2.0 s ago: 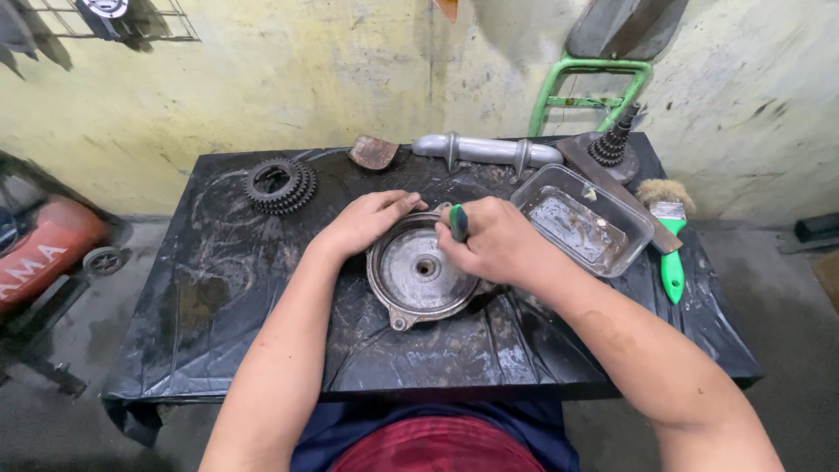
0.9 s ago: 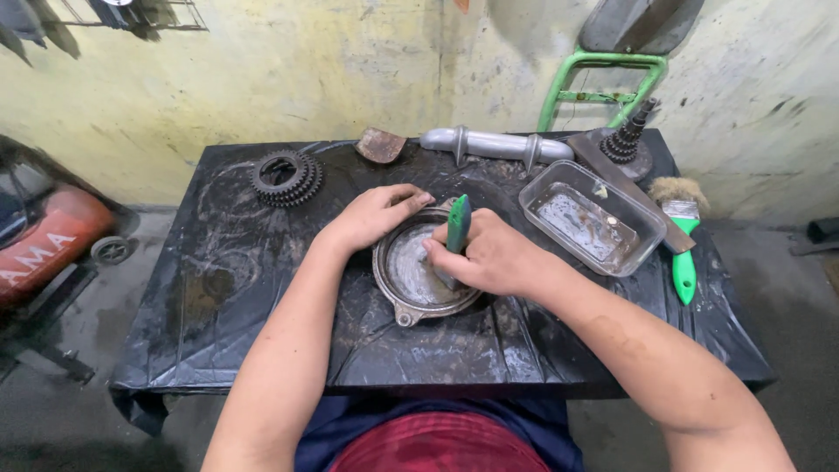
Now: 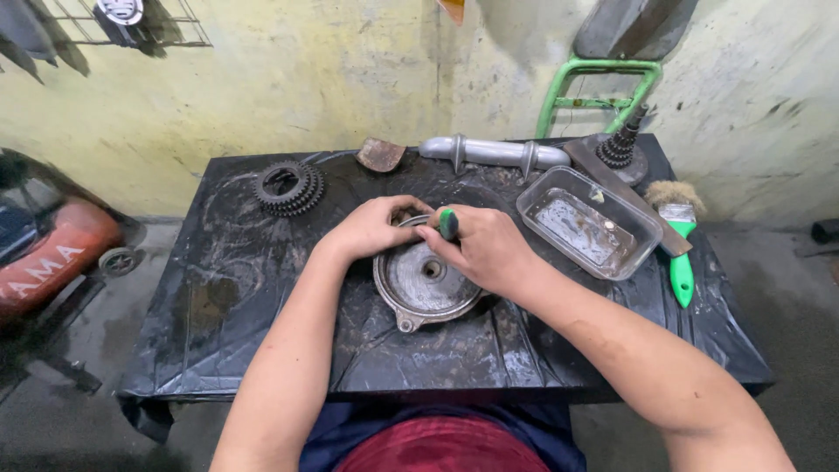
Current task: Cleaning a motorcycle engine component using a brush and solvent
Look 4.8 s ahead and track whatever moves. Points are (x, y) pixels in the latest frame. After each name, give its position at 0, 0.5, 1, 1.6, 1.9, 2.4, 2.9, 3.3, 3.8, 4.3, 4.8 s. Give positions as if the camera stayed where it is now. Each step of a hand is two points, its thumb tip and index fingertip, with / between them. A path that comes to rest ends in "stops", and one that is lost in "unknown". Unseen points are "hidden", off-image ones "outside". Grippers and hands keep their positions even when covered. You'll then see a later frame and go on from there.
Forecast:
round ribbed metal engine cover: (430, 269) (429, 268) (427, 238) (423, 253) (415, 269) (414, 273) (410, 277) (408, 276) (407, 275) (408, 276) (421, 270)
green-handled paintbrush: (447, 228) (482, 219) (568, 174) (547, 185) (482, 219) (482, 228) (482, 219) (468, 230) (473, 229) (477, 229) (495, 207)
left hand: (434, 233)/(435, 216) (421, 230)/(413, 229) (394, 217)/(395, 192) (409, 279)/(413, 276) (413, 315)/(413, 291) (414, 361)/(417, 286) (410, 214)/(417, 203) (412, 228)/(421, 214) (412, 228)/(421, 213) (410, 226)/(420, 215) (385, 330)/(410, 212)
right hand: (422, 229)/(431, 231) (462, 210)/(460, 214) (583, 151)/(553, 159) (542, 163)/(519, 168) (465, 207)/(454, 212) (470, 213)/(457, 221) (463, 213)/(458, 217) (451, 228)/(442, 233) (453, 229)/(448, 232) (455, 229)/(448, 233) (476, 201)/(468, 208)

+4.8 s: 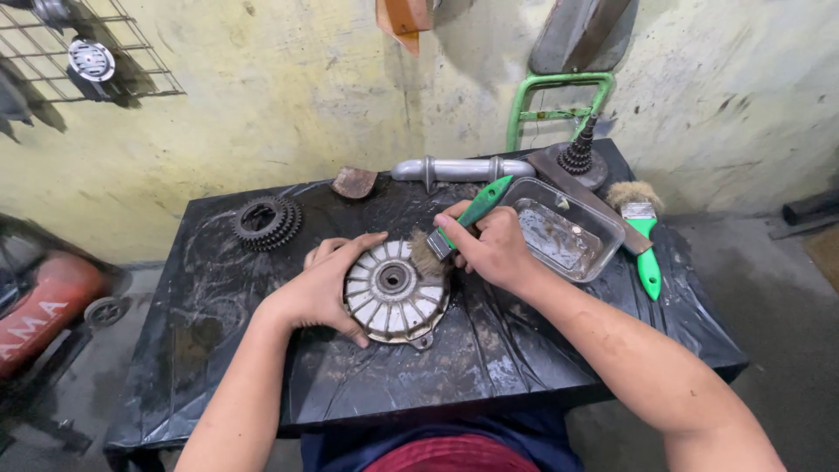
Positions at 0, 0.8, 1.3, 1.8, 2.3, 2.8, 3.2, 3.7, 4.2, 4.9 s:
round ribbed metal engine cover: (396, 290) (444, 268) stops
green-handled paintbrush: (463, 223) (499, 224) (506, 228) (507, 214) (511, 200) (512, 197) (508, 220) (509, 223) (485, 236) (485, 212)
left hand: (369, 353)/(384, 235) (439, 330)/(426, 226) (430, 335)/(425, 227) (431, 330)/(424, 230) stops
right hand: (444, 218)/(438, 226) (478, 235)/(476, 233) (484, 242)/(481, 235) (485, 221)/(482, 216) (491, 203)/(487, 195) (491, 197)/(489, 192) (483, 230)/(478, 228) (483, 232)/(476, 229) (459, 244)/(453, 243) (463, 209)/(461, 214)

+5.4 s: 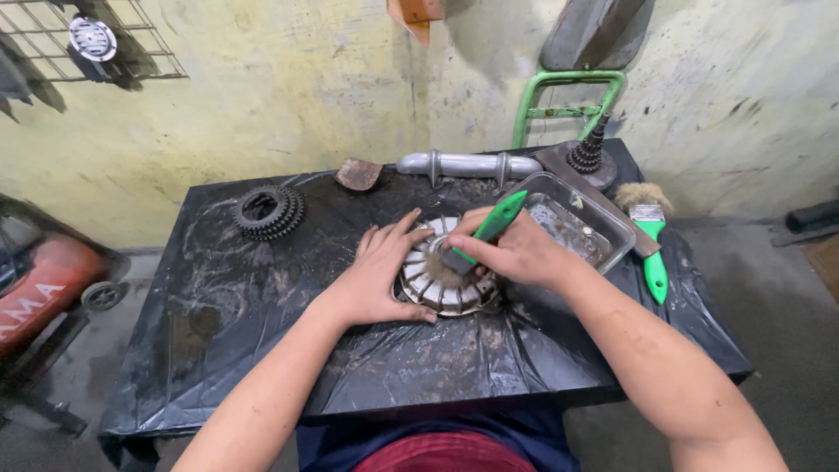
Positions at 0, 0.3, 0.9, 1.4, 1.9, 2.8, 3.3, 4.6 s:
green-handled paintbrush: (480, 237) (495, 210) (488, 223) (480, 227) (492, 217) (508, 219) (499, 210) (505, 200)
left hand: (436, 325)/(432, 232) (437, 326)/(432, 237) (437, 325)/(429, 239) (437, 329)/(428, 237) (436, 328)/(430, 237) (414, 347)/(415, 233) (422, 314)/(391, 238) (419, 318)/(401, 234)
right hand: (450, 237)/(446, 251) (469, 204)/(465, 209) (465, 212)/(456, 226) (459, 216)/(451, 225) (477, 200)/(467, 215) (487, 213)/(507, 238) (484, 201)/(508, 232) (492, 190)/(505, 221)

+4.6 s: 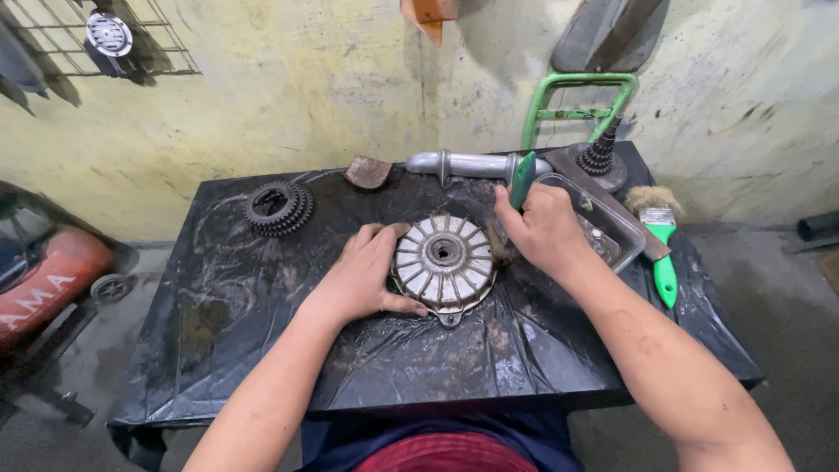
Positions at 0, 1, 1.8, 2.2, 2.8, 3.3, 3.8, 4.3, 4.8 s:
green-handled paintbrush: (514, 201) (521, 199) (517, 201) (520, 202) (514, 199) (502, 208) (500, 219) (481, 242) (485, 233)
left hand: (425, 317)/(409, 232) (430, 320)/(426, 238) (432, 319)/(432, 235) (430, 319)/(429, 232) (430, 320)/(429, 232) (429, 320)/(429, 233) stops
right hand: (501, 189)/(514, 221) (510, 183)/(522, 215) (502, 191)/(516, 219) (502, 190)/(516, 218) (500, 186)/(492, 194) (486, 195)/(483, 193) (479, 204)/(470, 212) (455, 242)/(448, 239) (460, 226)/(452, 222)

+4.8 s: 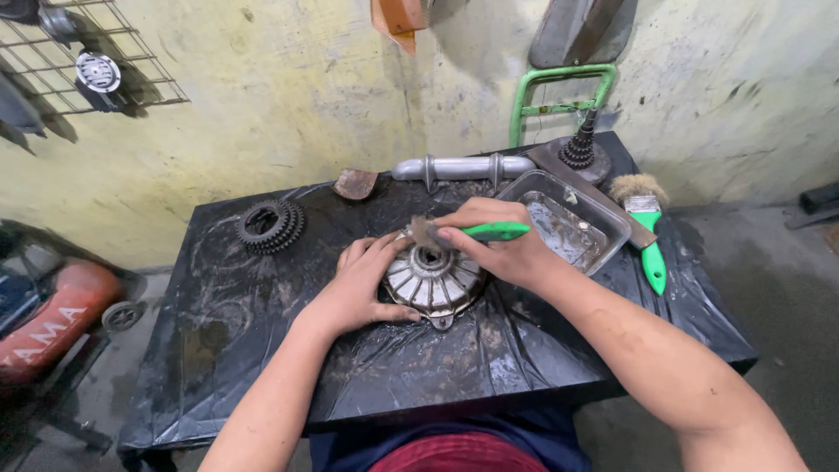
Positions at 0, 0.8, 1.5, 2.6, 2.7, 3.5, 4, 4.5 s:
green-handled paintbrush: (467, 233) (460, 239) (463, 239) (466, 239) (474, 229) (475, 247) (468, 249) (469, 260)
right hand: (441, 229)/(433, 225) (439, 234)/(429, 229) (440, 234)/(433, 237) (441, 236)/(439, 242) (448, 220)/(443, 230) (447, 236)/(452, 254) (438, 242)/(439, 258) (438, 249)/(452, 273)

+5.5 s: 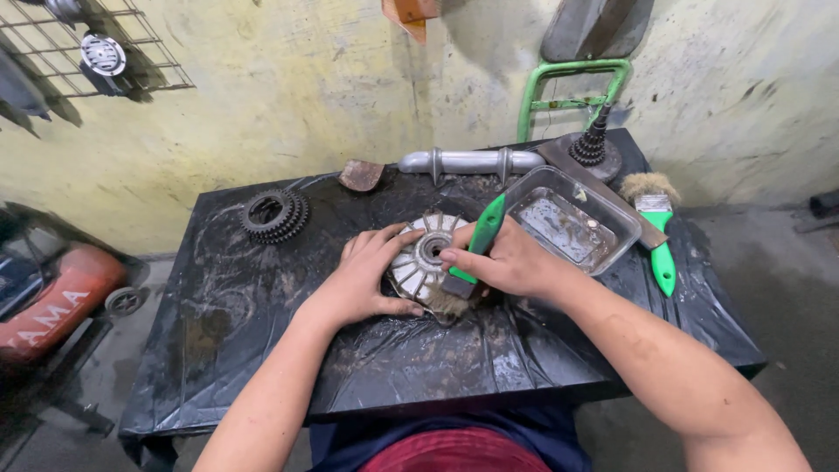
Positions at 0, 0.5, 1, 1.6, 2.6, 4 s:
green-handled paintbrush: (472, 257) (488, 219) (486, 221) (478, 224) (490, 218) (485, 219)
left hand: (423, 318)/(421, 231) (425, 319)/(414, 218) stops
right hand: (447, 251)/(465, 271) (462, 205)/(455, 210) (467, 202)/(461, 222) (459, 211)/(452, 221) (463, 210)/(461, 212) (465, 205)/(460, 215)

